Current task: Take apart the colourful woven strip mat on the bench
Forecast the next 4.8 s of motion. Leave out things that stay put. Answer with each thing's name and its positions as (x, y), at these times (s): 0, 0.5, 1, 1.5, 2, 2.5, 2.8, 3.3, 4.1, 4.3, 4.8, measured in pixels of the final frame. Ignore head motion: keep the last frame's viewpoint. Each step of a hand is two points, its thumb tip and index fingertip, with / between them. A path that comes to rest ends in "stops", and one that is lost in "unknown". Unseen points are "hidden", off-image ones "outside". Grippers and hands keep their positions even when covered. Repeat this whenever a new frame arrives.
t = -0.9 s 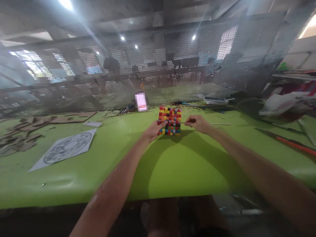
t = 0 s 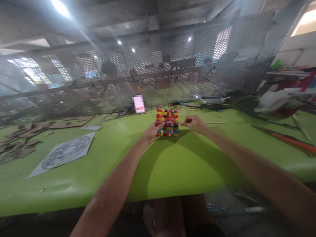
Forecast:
colourful woven strip mat: (167, 122) (168, 123) (167, 121) (168, 120) (167, 119) (167, 119) (169, 115) (169, 116) (171, 114) stops
left hand: (166, 122)/(168, 123) (167, 123)/(168, 123) (166, 122)/(167, 122) (163, 119)/(165, 119) (158, 116)/(159, 117) (159, 117)/(161, 117) (162, 121)/(162, 117) (164, 124)/(162, 120) (160, 123)/(161, 122) stops
right hand: (179, 123)/(186, 126) (177, 123)/(178, 126) (178, 122)/(176, 123) stops

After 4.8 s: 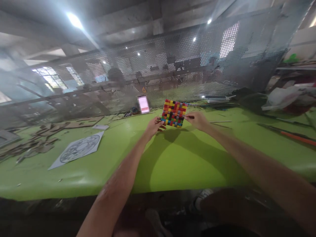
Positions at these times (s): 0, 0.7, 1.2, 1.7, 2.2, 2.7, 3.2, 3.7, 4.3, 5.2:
colourful woven strip mat: (174, 113) (173, 116) (174, 116) (170, 120) (168, 123) (169, 124) (172, 119) (175, 120) (174, 124) (174, 121)
left hand: (164, 121)/(163, 121) (164, 123)/(162, 124) (166, 125)/(162, 125) (168, 126)/(166, 122) (167, 124)/(166, 121) (168, 124)/(165, 122) (165, 118)/(166, 118) (167, 124)/(165, 110) (171, 136)/(169, 114) (170, 131)/(167, 111)

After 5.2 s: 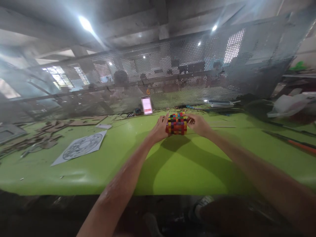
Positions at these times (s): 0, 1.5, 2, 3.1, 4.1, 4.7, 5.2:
left hand: (172, 134)/(169, 113) (172, 130)/(170, 126) (170, 125)/(171, 128) (169, 122)/(170, 121) (171, 127)/(170, 126) (170, 125)/(169, 124) (170, 125)/(169, 123)
right hand: (189, 123)/(182, 116) (190, 123)/(183, 121) (187, 122)/(184, 126) (193, 119)/(187, 119) (184, 124)/(186, 126) stops

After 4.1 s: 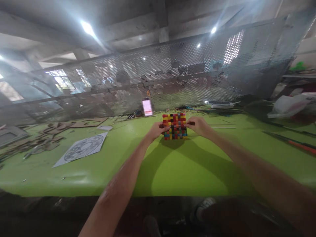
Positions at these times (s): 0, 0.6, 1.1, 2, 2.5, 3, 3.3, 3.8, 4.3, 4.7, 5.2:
colourful woven strip mat: (175, 126) (174, 125) (174, 124) (173, 125) (172, 125) (172, 126) (173, 126) (173, 126) (172, 125) (170, 125) (168, 126)
left hand: (171, 128)/(170, 127) (171, 126)/(169, 125) (170, 126)/(169, 125) (169, 126)/(168, 125) (169, 127)/(168, 125) (168, 127)/(167, 125) (169, 127)/(168, 125) (170, 127)/(168, 126) (168, 126)/(167, 125) (164, 126)/(164, 124) (165, 126)/(162, 121)
right hand: (184, 125)/(186, 127) (183, 125)/(184, 128) (182, 124)/(184, 128) (184, 124)/(183, 128) (186, 125)/(182, 126) (188, 124)/(183, 123) (186, 127)/(182, 123) (187, 124)/(183, 123) (187, 125)/(182, 122) (185, 127)/(181, 123) (182, 128)/(177, 126)

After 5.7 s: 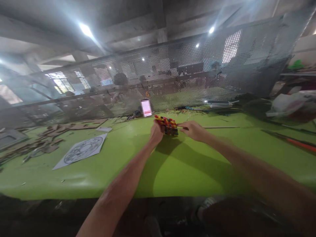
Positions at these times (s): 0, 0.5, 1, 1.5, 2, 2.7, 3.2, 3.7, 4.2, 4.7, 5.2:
left hand: (163, 127)/(161, 121) (165, 124)/(163, 122) (163, 119)/(164, 121) (164, 127)/(166, 121) (165, 127)/(166, 120) (165, 126)/(164, 120) (164, 126)/(164, 121) (164, 126)/(164, 121) stops
right hand: (181, 129)/(175, 127) (181, 130)/(175, 127) (180, 130)/(175, 126) (184, 127)/(177, 125) (187, 125)/(181, 123) (186, 126)/(181, 124) (186, 127)/(181, 125) (184, 128)/(180, 125) (184, 129)/(179, 127) stops

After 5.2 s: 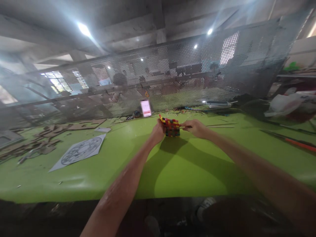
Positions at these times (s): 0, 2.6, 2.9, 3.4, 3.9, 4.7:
colourful woven strip mat: (170, 126) (173, 125) (172, 125) (173, 125) (168, 122) (165, 122)
left hand: (166, 128)/(164, 124) (167, 126)/(167, 125) (169, 125)/(166, 125) (168, 123)/(168, 123) (164, 121)/(165, 120) (161, 120)/(161, 119)

